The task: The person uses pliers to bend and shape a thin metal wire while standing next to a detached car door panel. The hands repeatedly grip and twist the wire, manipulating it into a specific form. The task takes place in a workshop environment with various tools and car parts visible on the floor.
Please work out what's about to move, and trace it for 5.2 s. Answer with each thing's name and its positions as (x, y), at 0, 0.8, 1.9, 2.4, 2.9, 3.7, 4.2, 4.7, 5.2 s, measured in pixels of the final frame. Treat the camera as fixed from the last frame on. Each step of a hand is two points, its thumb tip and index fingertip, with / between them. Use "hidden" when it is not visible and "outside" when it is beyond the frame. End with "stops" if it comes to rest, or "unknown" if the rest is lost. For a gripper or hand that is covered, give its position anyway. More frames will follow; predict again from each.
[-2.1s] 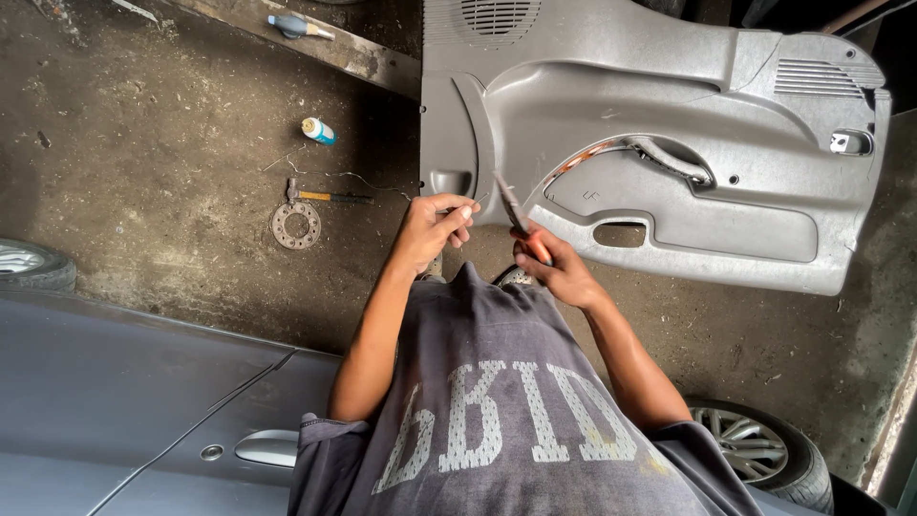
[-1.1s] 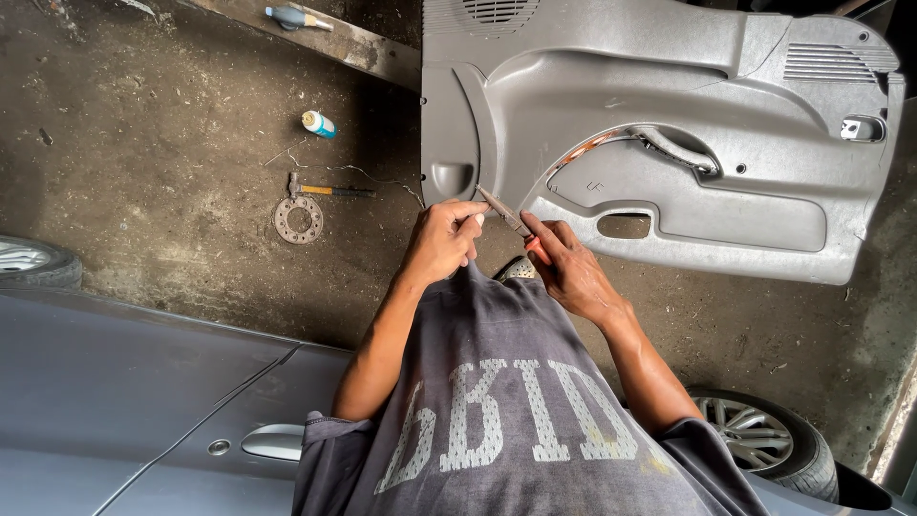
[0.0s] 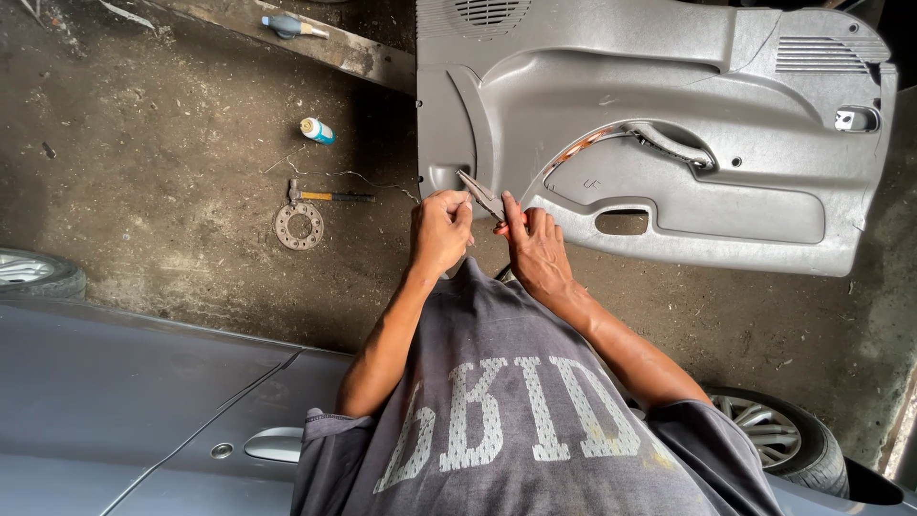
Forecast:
orange-handled needle-nose pliers: (496, 206) (507, 227) (522, 202) (528, 196) (524, 193) (515, 230) (518, 226) (515, 227) (505, 223)
short thin metal wire: (473, 198) (478, 197) (501, 188) (509, 181) (506, 180) (487, 191) (492, 206) (490, 206) (474, 202)
left hand: (468, 202)/(471, 200) (477, 205)/(480, 200) (494, 205)/(494, 193) (506, 205)/(504, 188) (504, 200)/(503, 189) (478, 198)/(488, 192) (483, 211)/(497, 214) (481, 213)/(492, 215) (471, 216)/(468, 206)
right hand: (514, 236)/(509, 194) (507, 258)/(509, 211) (534, 228)/(538, 191) (533, 221)/(541, 181) (535, 220)/(539, 180) (515, 266)/(509, 235) (515, 258)/(516, 215) (515, 249)/(512, 214) (512, 254)/(508, 228)

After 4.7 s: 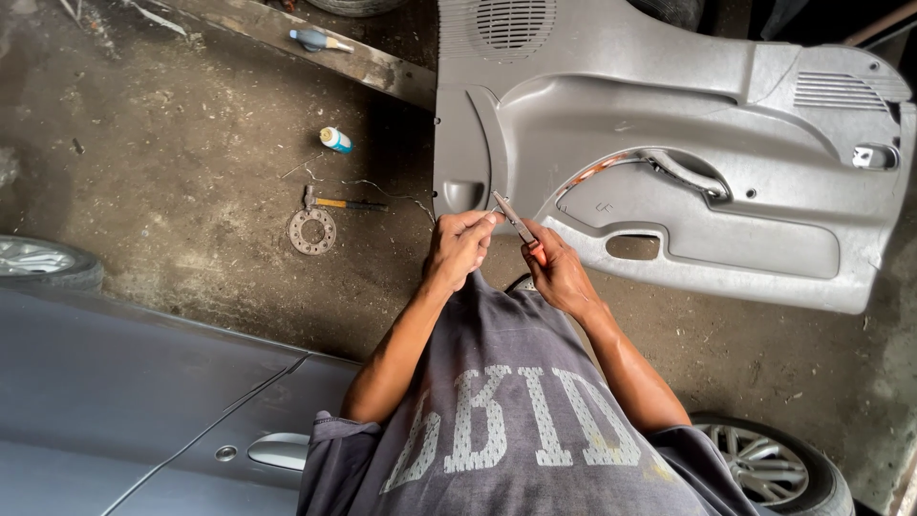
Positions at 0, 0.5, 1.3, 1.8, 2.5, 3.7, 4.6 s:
orange-handled needle-nose pliers: (526, 234) (515, 229) (531, 240) (502, 222) (500, 228) (509, 236) (516, 235)
short thin metal wire: (502, 212) (486, 208) (464, 202) (479, 211) (486, 219) (496, 227) (495, 225)
left hand: (492, 219)/(504, 221) (482, 221)/(480, 211) (459, 219)/(461, 208) (469, 224)/(469, 211) (480, 235)/(488, 229) (489, 242)/(495, 235) (486, 240)/(490, 236)
right hand: (524, 255)/(523, 220) (521, 260)/(518, 234) (516, 251)/(517, 237) (511, 237)/(516, 200) (516, 242)/(518, 208) (510, 245)/(523, 228) (520, 252)/(542, 221)

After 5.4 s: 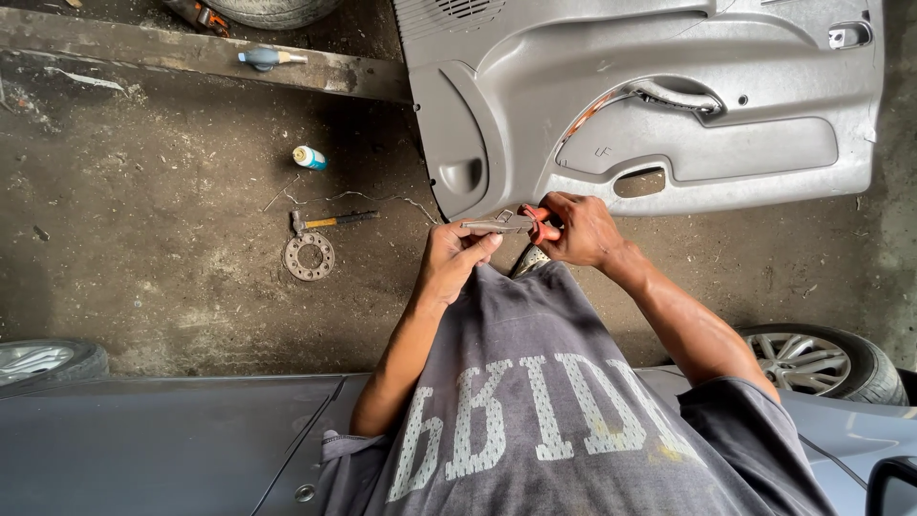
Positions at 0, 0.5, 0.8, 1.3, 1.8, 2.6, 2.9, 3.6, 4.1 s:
short thin metal wire: (500, 218) (490, 220) (466, 209) (469, 204) (483, 213) (480, 207) (481, 203) (492, 212) (494, 224)
left hand: (499, 239)/(502, 231) (490, 229)/(492, 226) (461, 214)/(462, 212) (465, 218)/(463, 207) (476, 222)/(476, 215) (477, 214)/(475, 210) (481, 210)/(482, 206) (490, 223)/(491, 217) (486, 233)/(487, 224)
right hand: (537, 232)/(536, 212) (512, 255)/(505, 208) (524, 242)/(514, 198) (512, 251)/(506, 212) (519, 259)/(515, 234) (530, 246)/(519, 218) (508, 257)/(499, 241) (515, 263)/(502, 249) (521, 271)/(516, 263)

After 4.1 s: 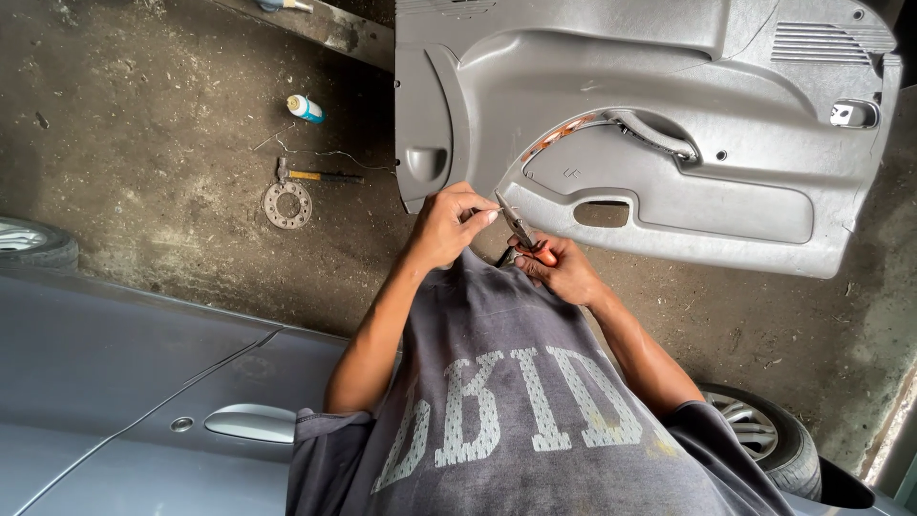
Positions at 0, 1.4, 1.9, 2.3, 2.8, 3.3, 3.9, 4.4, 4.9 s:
orange-handled needle-nose pliers: (521, 231) (517, 217) (507, 221) (502, 218) (501, 217) (500, 217) (507, 204) (510, 197) (512, 213)
short thin metal wire: (500, 209) (481, 193) (480, 194) (476, 194) (476, 194) (476, 194) (487, 191) (492, 187) (486, 181)
left hand: (491, 215)/(495, 207) (475, 203)/(479, 196) (481, 204)/(483, 200) (478, 204)/(480, 199) (478, 204)/(480, 200) (476, 204)/(479, 196) (477, 207)/(485, 194) (493, 200)/(495, 188) (479, 191)/(486, 183)
right hand: (517, 261)/(512, 253) (521, 245)/(513, 227) (504, 249)/(506, 213) (497, 244)/(501, 198) (494, 244)/(498, 196) (494, 243)/(497, 195) (516, 233)/(509, 187) (526, 216)/(523, 178) (515, 245)/(519, 197)

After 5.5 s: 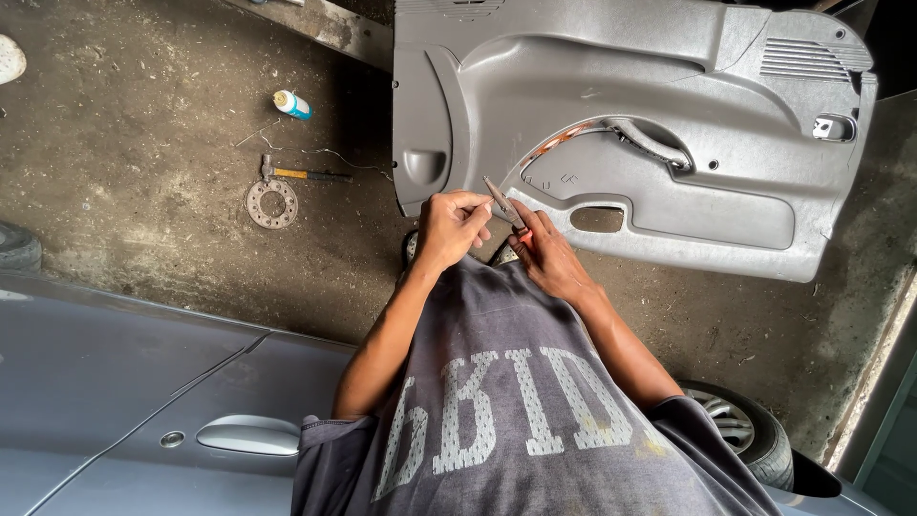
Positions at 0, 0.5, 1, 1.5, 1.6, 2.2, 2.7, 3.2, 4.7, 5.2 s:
orange-handled needle-nose pliers: (513, 218) (513, 232) (515, 249) (512, 246) (511, 246) (507, 247) (534, 239) (554, 191) (520, 214) (507, 216)
short thin metal wire: (493, 201) (490, 234) (491, 232) (489, 221) (489, 221) (480, 216) (484, 187) (508, 216) (486, 181) (495, 196)
left hand: (489, 207)/(494, 200) (491, 229)/(506, 203) (506, 258)/(507, 236) (514, 242)/(502, 235) (515, 241)/(503, 233) (494, 227)/(497, 217) (477, 193)/(478, 188) (496, 222)/(500, 213) (467, 190)/(468, 185) (492, 205)/(492, 196)
right hand: (509, 242)/(514, 198) (507, 258)/(500, 237) (506, 277)/(506, 273) (502, 276)/(502, 269) (502, 275)/(503, 268) (504, 279)/(492, 244) (513, 265)/(509, 235) (519, 214)/(531, 193) (515, 255)/(507, 219) (496, 245)/(494, 218)

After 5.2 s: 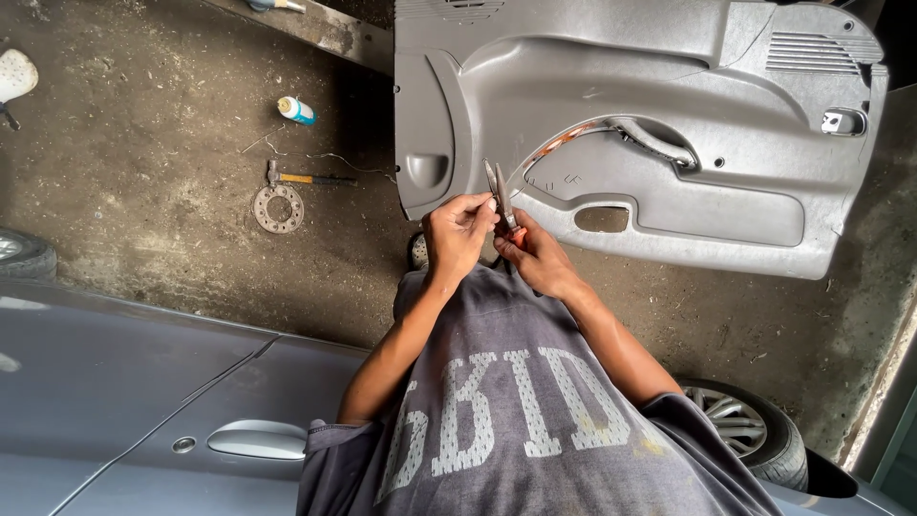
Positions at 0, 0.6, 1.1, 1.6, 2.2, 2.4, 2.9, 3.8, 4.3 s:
right hand: (496, 243)/(495, 216) (492, 265)/(500, 237) (507, 250)/(498, 240) (498, 255)/(511, 254) (507, 261)/(503, 244) (501, 260)/(502, 248) (505, 264)/(509, 257) (502, 261)/(510, 258) (509, 263)/(500, 247)

